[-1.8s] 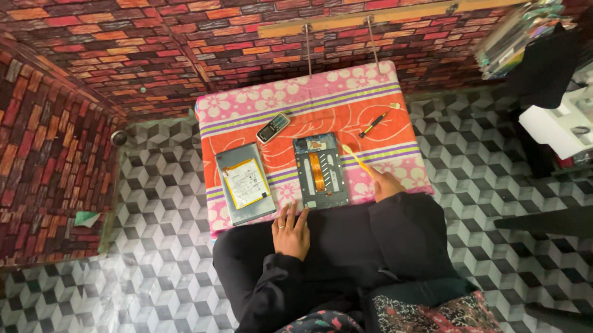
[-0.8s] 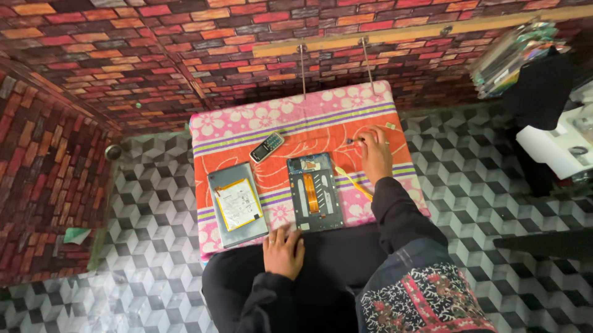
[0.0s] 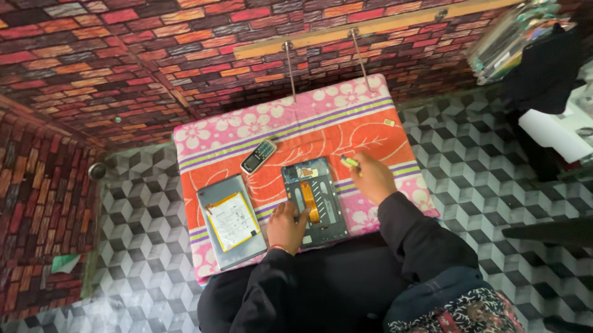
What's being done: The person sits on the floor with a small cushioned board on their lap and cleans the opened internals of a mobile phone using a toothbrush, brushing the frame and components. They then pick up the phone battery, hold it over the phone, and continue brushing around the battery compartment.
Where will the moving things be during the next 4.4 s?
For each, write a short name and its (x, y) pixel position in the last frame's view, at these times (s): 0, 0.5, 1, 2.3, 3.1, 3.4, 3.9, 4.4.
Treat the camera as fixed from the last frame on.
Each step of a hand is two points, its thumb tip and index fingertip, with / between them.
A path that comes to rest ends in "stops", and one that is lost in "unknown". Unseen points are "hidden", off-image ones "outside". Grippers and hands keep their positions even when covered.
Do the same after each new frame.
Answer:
small black and yellow screwdriver: (350, 163) (356, 186) (345, 208) (345, 200) (345, 200) (345, 197) stops
left hand: (308, 210)/(294, 215) (310, 237)/(297, 223) (317, 254)/(314, 234) (318, 213)/(303, 191) (320, 212)/(304, 190) (320, 203)/(308, 189) (310, 201)/(308, 190) (310, 203)/(314, 195)
right hand: (352, 169)/(353, 160) (355, 197)/(350, 172) (339, 216)/(344, 199) (346, 215)/(347, 188) (346, 214)/(344, 186) (346, 210)/(342, 180) (344, 209)/(335, 179) (343, 208)/(334, 179)

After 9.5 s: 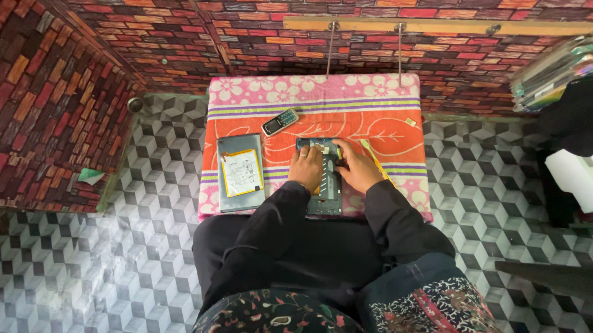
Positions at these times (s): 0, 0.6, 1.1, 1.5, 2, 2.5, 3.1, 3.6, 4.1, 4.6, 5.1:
small black and yellow screwdriver: (339, 155) (339, 156) (339, 155) (339, 156) (338, 156) (338, 157) (338, 155) (345, 165) (336, 184) (318, 156) (304, 147)
left hand: (321, 162)/(320, 150) (317, 163)/(318, 153) (318, 163)/(318, 149) (320, 162)/(319, 150) (319, 165)/(318, 152) (318, 167)/(316, 154) (318, 164)/(317, 151) (313, 168)/(313, 160) (309, 176)/(310, 166) (303, 220)/(292, 188) (326, 235)/(318, 196)
right hand: (337, 169)/(335, 141) (337, 169)/(335, 140) (337, 170)/(334, 141) (337, 170)/(335, 141) (336, 171)/(334, 142) (337, 171)/(334, 142) (335, 169)/(333, 140) (337, 178)/(346, 150) (335, 197)/(337, 170) (315, 170)/(326, 139) (301, 158)/(309, 134)

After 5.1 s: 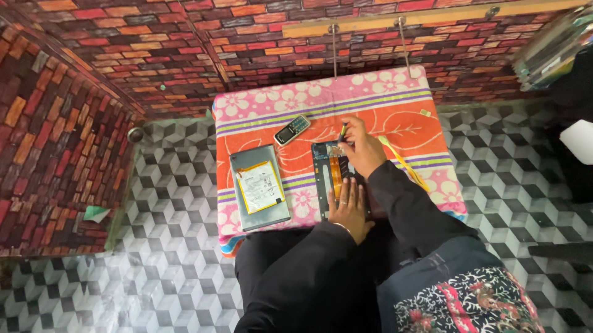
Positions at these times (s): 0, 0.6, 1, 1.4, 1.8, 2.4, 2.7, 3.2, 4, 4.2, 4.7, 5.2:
left hand: (373, 225)/(359, 186) (374, 215)/(357, 178) (374, 216)/(357, 179) (375, 216)/(357, 179) (374, 217)/(357, 179) (374, 216)/(356, 179) (375, 217)/(357, 178) (375, 217)/(357, 179) (373, 217)/(357, 179) (375, 215)/(357, 178) (340, 184)/(336, 164) (338, 173)/(333, 152)

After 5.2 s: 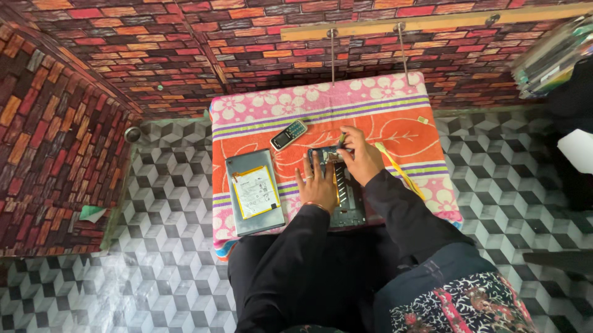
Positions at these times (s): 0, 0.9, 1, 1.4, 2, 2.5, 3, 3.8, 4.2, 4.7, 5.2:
small black and yellow screwdriver: (340, 142) (375, 132) (378, 131) (383, 132) (383, 128) (375, 128) (372, 128) (342, 148) (334, 148) stops
left hand: (333, 180)/(328, 159) (340, 175)/(338, 165) (340, 175)/(338, 163) (344, 170)/(344, 159) (344, 151)/(340, 150) (342, 153)/(340, 148) (340, 153)/(339, 146) (345, 208)/(326, 172) (340, 193)/(322, 164) stops
right hand: (339, 152)/(346, 127) (369, 142)/(383, 117) (371, 142)/(386, 117) (377, 143)/(392, 116) (377, 140)/(392, 112) (370, 140)/(383, 113) (366, 140)/(379, 112) (337, 159)/(344, 135) (330, 158)/(336, 136) stops

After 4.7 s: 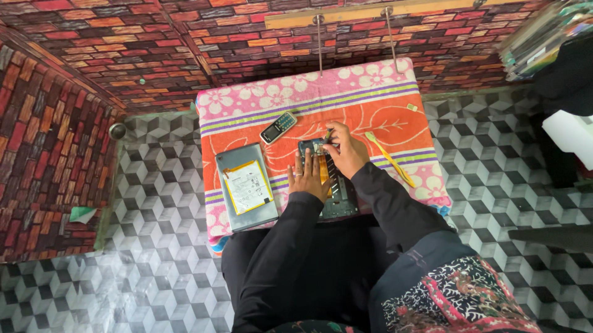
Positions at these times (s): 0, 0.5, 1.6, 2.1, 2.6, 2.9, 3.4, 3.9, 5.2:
small black and yellow screwdriver: (328, 136) (328, 137) (335, 130) (344, 131) (350, 130) (346, 134) (330, 138) stops
left hand: (332, 180)/(314, 153) (333, 180)/(314, 153) (338, 182)/(322, 154) (338, 174)/(322, 150) (340, 168)/(328, 158) (333, 172)/(325, 152) (315, 165)/(317, 152) (321, 161)/(324, 154) (324, 159)/(323, 151)
right hand: (324, 147)/(330, 125) (325, 146)/(331, 125) (330, 140)/(340, 118) (340, 140)/(350, 117) (345, 139)/(357, 115) (341, 144)/(352, 120) (327, 148)/(333, 124) (330, 143)/(338, 119) (331, 145)/(338, 122)

